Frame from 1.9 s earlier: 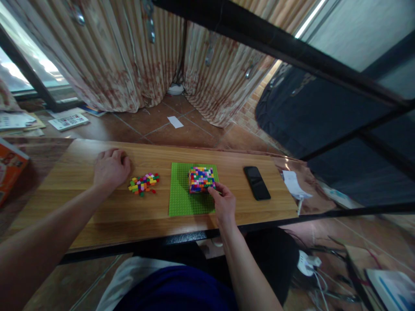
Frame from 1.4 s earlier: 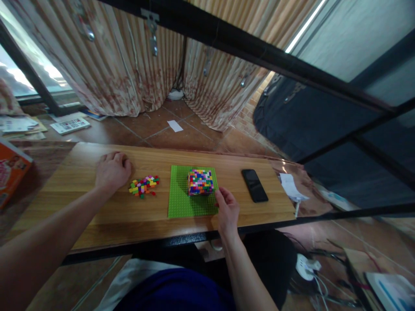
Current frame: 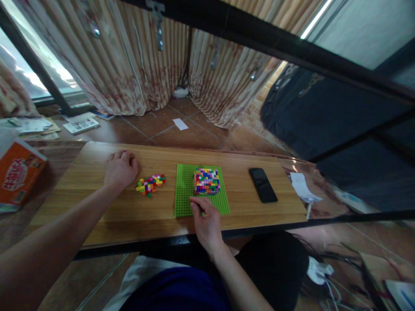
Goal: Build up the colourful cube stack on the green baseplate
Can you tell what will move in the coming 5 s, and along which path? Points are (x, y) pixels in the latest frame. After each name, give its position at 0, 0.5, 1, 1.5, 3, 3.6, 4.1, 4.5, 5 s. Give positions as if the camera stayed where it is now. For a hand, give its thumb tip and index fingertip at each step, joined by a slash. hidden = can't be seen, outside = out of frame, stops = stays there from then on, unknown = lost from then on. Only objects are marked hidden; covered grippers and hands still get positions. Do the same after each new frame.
small red brick: (191, 201) (214, 192) (212, 189) (212, 189) hidden hidden hidden hidden hidden
small dark red brick: hidden hidden hidden hidden hidden (160, 192) (158, 193) (160, 192) (198, 203)
right hand: (194, 203)/(187, 200) (216, 195)/(214, 191) (214, 191)/(210, 190) (213, 188)/(221, 183) (159, 188)/(155, 176) (162, 196)/(155, 192) (160, 196)/(156, 191) (163, 194)/(157, 194) (200, 204)/(196, 202)

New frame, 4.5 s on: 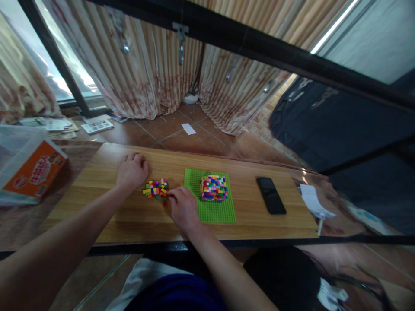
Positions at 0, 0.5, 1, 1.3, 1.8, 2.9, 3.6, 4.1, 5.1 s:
small dark red brick: (168, 195) (204, 209) (218, 197) (217, 197) (216, 196) (216, 195) (216, 196) (216, 196) hidden
right hand: (171, 197)/(165, 197) (207, 210)/(202, 208) (221, 201)/(216, 196) (220, 199)/(215, 197) (218, 199)/(215, 197) (217, 198)/(215, 199) (217, 198)/(215, 197) (218, 197)/(215, 197) (181, 214)/(178, 210)

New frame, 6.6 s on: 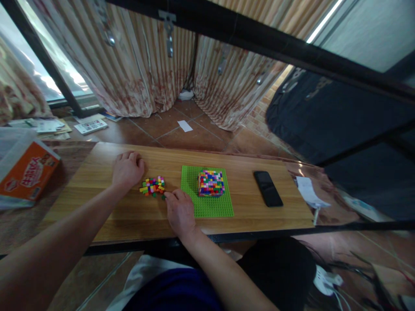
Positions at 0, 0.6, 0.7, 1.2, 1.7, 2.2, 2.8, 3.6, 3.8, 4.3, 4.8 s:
small red brick: (165, 196) (205, 204) (212, 201) (216, 193) (215, 191) (214, 190) (213, 191) (215, 190) hidden hidden hidden
right hand: (168, 199)/(163, 196) (208, 205)/(204, 202) (215, 203)/(210, 199) (218, 195)/(214, 193) (217, 192)/(213, 192) (215, 190)/(212, 190) (214, 192)/(211, 190) (218, 193)/(216, 188) (221, 189)/(222, 182) stops

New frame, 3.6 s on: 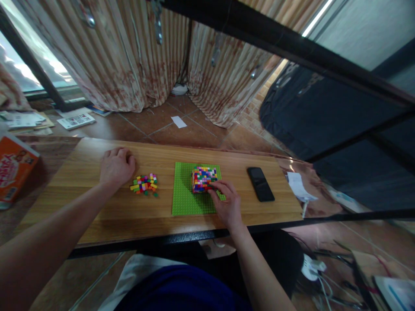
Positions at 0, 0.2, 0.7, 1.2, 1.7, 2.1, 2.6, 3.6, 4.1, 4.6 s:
small green brick: (156, 194) (156, 194) (156, 194) (156, 194) (156, 194) (156, 194) (157, 196) (202, 189) stops
right hand: (212, 190)/(210, 185) (215, 186)/(216, 179) (213, 186)/(213, 178) (212, 186)/(214, 179) (216, 186)/(216, 180) (172, 200)/(167, 200) (159, 199)/(157, 199) (204, 190)/(200, 188) (205, 187)/(203, 187) (206, 191)/(202, 189)

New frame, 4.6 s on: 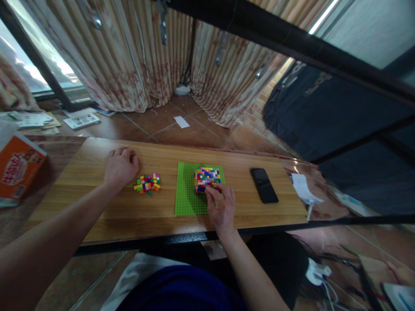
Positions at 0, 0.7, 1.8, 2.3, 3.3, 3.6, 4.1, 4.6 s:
small yellow-orange brick: hidden hidden (155, 188) (159, 190) (158, 190) (158, 188) (193, 225) (209, 243)
left hand: (136, 157)/(134, 155) (136, 157)/(133, 153) (136, 157)/(135, 154) (135, 158)/(134, 154) (136, 157)/(135, 155) (135, 157)/(135, 154) (129, 152)/(129, 148) (209, 255)/(218, 247)
right hand: (209, 191)/(205, 189) (212, 197)/(205, 189) (157, 188)/(157, 187) (164, 191)/(161, 193) (160, 192)/(156, 190) (160, 191)/(154, 189) (193, 224)/(191, 225) (215, 243)/(207, 242)

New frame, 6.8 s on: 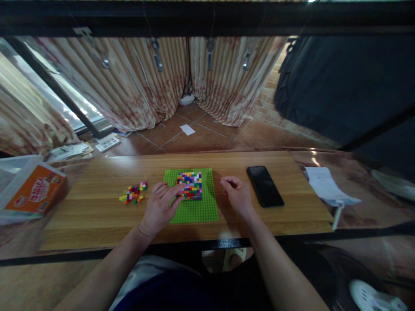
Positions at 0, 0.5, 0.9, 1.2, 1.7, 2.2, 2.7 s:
left hand: (182, 196)/(186, 187) (183, 193)/(182, 174) (184, 191)/(184, 173) (186, 193)/(187, 176) (180, 184)/(174, 173) (186, 187)/(181, 177) (148, 198)/(146, 192)
right hand: (222, 181)/(220, 182) (214, 184)/(211, 186) (200, 185)/(200, 188) (199, 185)/(199, 189) (200, 186)/(200, 189) stops

